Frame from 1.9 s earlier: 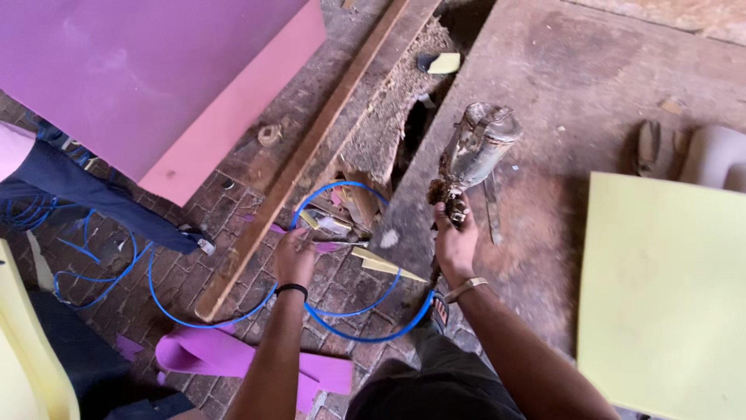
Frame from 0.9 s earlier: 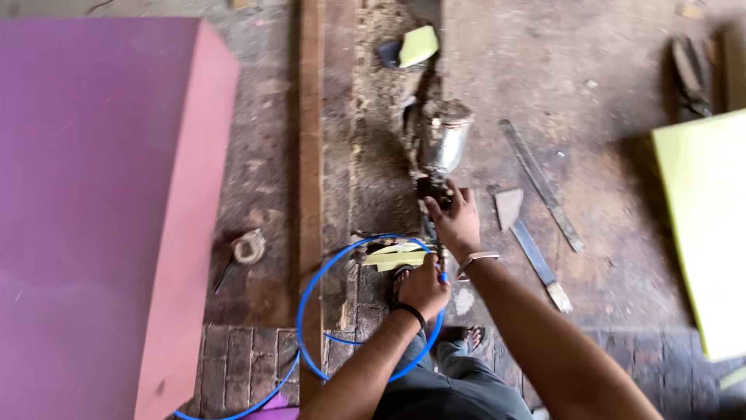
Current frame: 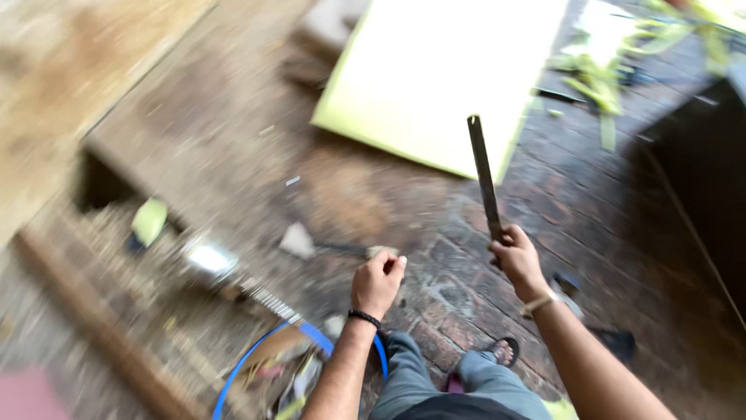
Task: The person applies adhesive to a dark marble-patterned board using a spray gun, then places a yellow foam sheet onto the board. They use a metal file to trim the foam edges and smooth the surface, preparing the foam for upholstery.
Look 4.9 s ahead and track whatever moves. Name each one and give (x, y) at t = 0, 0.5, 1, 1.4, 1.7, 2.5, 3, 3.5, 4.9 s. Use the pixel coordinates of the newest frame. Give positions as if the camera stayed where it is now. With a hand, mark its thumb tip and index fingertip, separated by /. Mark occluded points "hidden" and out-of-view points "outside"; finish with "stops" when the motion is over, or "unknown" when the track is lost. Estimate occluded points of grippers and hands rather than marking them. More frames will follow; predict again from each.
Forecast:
long flat metal file: (485, 181) outside outside outside outside outside outside outside outside
left hand: (404, 257)/(398, 265) (668, 360)/(658, 350) outside outside outside outside outside outside outside
right hand: (490, 243)/(493, 237) outside outside outside outside outside outside outside outside

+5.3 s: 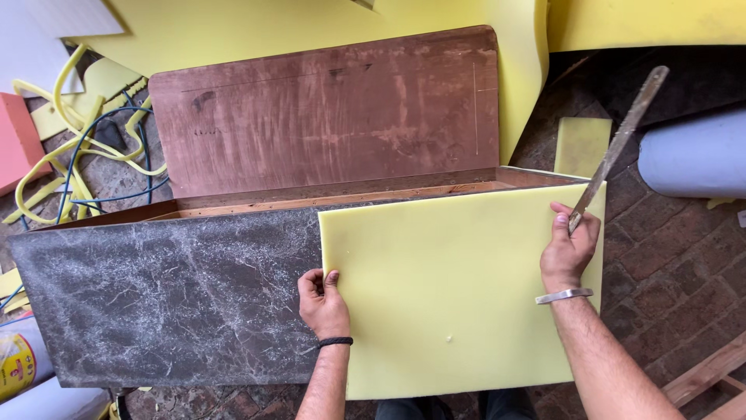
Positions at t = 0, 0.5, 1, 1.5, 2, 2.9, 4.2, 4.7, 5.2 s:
long flat metal file: (618, 146) (439, 190) (391, 179) (430, 150) (611, 175) (420, 176) (519, 146) (623, 141) (441, 181)
short yellow foam sheet: (458, 292) (473, 299) (482, 298) (469, 299) (455, 303) (441, 298) (440, 296) (441, 304) (461, 294)
left hand: (332, 271)/(325, 274) (340, 271)/(333, 273) (350, 261)/(339, 266) (342, 265)/(331, 268) (336, 274)/(323, 278) (427, 210)/(421, 206) (514, 208)/(504, 206) (499, 213)/(489, 198) (318, 234)/(310, 233)
right hand: (559, 214)/(553, 208) (451, 244)/(446, 232) (412, 240)/(405, 228) (424, 218)/(409, 215) (563, 241)/(557, 237) (477, 222)/(478, 208) (542, 212)/(552, 206) (566, 211)/(587, 211) (445, 244)/(449, 236)

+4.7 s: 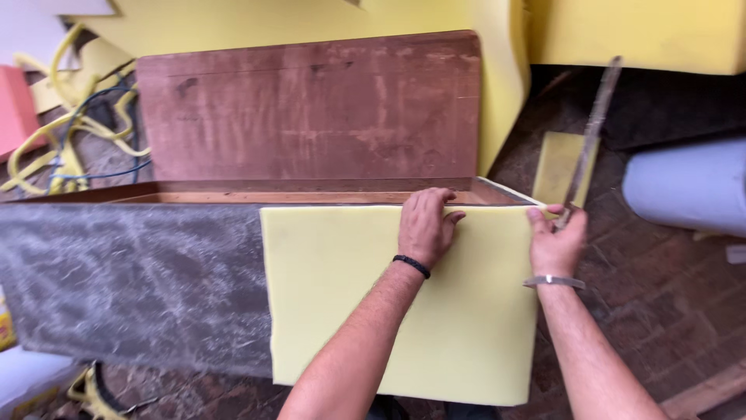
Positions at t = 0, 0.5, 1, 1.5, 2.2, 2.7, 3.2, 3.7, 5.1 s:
long flat metal file: (590, 140) (402, 180) (315, 135) (370, 135) (360, 159) (336, 150) (389, 211) (475, 329) (397, 345)
short yellow foam sheet: (399, 303) (410, 294) (390, 261) (393, 263) (403, 276) (423, 291) (369, 320) stops
left hand: (458, 212)/(446, 197) (280, 230)/(273, 229) (285, 206)/(284, 210) (286, 211)/(284, 213) (299, 212)/(295, 218) (291, 270)/(287, 268) (295, 361)/(293, 359) (351, 376)/(347, 365) (327, 335)/(307, 306)
right hand: (533, 212)/(554, 212) (404, 243)/(409, 235) (338, 192)/(340, 179) (356, 208)/(360, 213) (348, 209)/(342, 214) (342, 209)/(337, 215) (376, 268)/(371, 269) (448, 371)/(442, 365) (370, 389)/(381, 364)

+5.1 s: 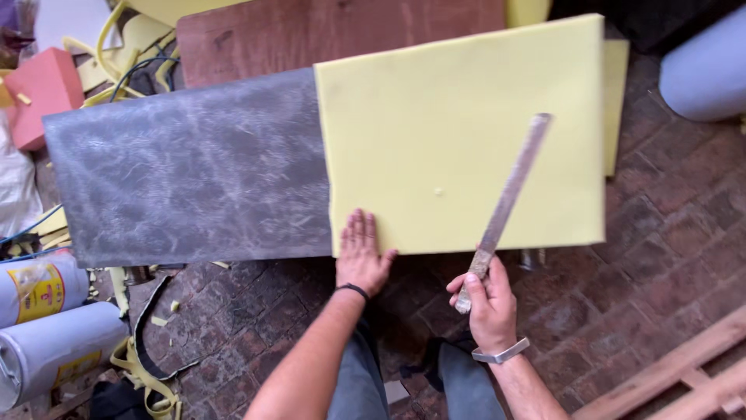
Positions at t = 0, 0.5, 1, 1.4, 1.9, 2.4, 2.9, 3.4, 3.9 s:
long flat metal file: (505, 210) (403, 181) (370, 155) (368, 148) (377, 147) (383, 172) (376, 218) (387, 277) (388, 257)
thin yellow foam strip: hidden hidden hidden hidden hidden hidden (388, 185) (374, 173) (351, 141)
left hand: (393, 245)/(366, 210) (373, 220)/(380, 217) (339, 181)/(341, 178) (345, 177)/(347, 174) (341, 206)/(343, 203) (341, 209)/(343, 207) (355, 200)/(352, 201) (338, 194)/(336, 198) (282, 175)/(285, 178)
right hand: (472, 275)/(479, 247) (401, 238)/(412, 211) (369, 221)/(379, 192) (368, 210)/(376, 179) (377, 211)/(386, 186) (378, 234)/(386, 211) (374, 280)/(381, 252) (388, 341)/(393, 311) (388, 334)/(398, 295)

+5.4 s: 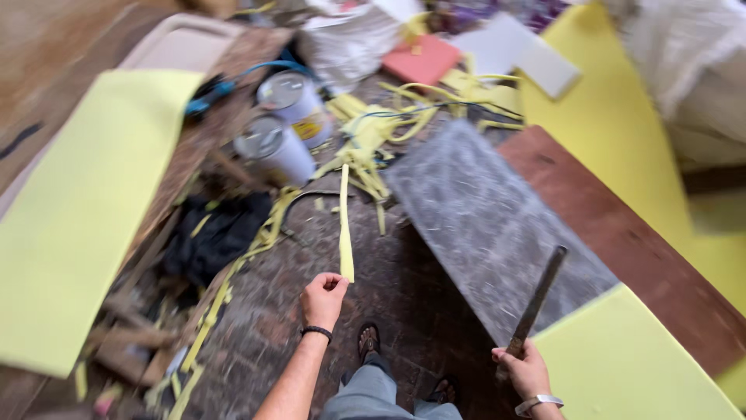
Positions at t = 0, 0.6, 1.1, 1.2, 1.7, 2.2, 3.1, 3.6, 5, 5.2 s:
long flat metal file: (535, 306) (264, 242) (199, 232) (202, 227) (166, 234) (157, 232) (94, 279) (46, 295) hidden hidden
long yellow foam sheet: (87, 216) (87, 216) (87, 216) (87, 216) (99, 231) (108, 226) (129, 208) (98, 216) (183, 227) (230, 283)
thin yellow foam strip: (345, 224) (249, 278) (256, 249) stops
left hand: (345, 277)/(340, 278) (196, 327)/(194, 326) (131, 343)/(106, 335) (122, 349)/(105, 337) (138, 315)/(145, 308) (136, 266)/(147, 267) (107, 276)/(121, 275) (56, 286)/(70, 282) (218, 258)/(216, 211) (293, 324)/(295, 296)
right hand: (500, 349)/(504, 344) (280, 286)/(287, 285) (217, 271)/(226, 273) (218, 266)/(227, 269) (184, 266)/(189, 263) (162, 273)/(171, 269) (117, 292)/(152, 263) (93, 322)/(123, 268) (353, 377)/(364, 351) outside/(417, 410)

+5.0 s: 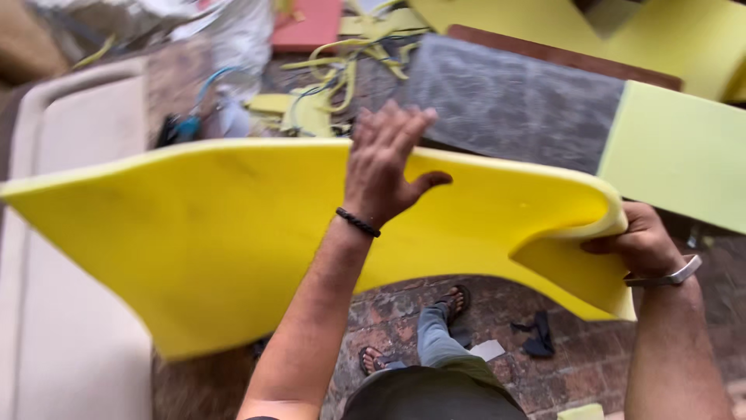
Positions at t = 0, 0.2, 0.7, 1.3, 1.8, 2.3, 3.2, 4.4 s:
long yellow foam sheet: (315, 228) (419, 244) (523, 206) (453, 147) (471, 114) (468, 107) (466, 101) (466, 90)
left hand: (447, 181)/(428, 127) (542, 211)/(514, 194) (513, 163)/(493, 152) (455, 89)/(434, 85) (465, 70)/(446, 70) (465, 65)/(449, 66) (465, 71)/(450, 69) (492, 78)/(486, 81)
right hand: (591, 245)/(581, 220) (649, 287)/(640, 250) (660, 289)/(629, 280) (547, 182)/(564, 171) (547, 148)/(558, 136) (541, 135)/(554, 122) (540, 140)/(553, 129) (523, 105)/(544, 90)

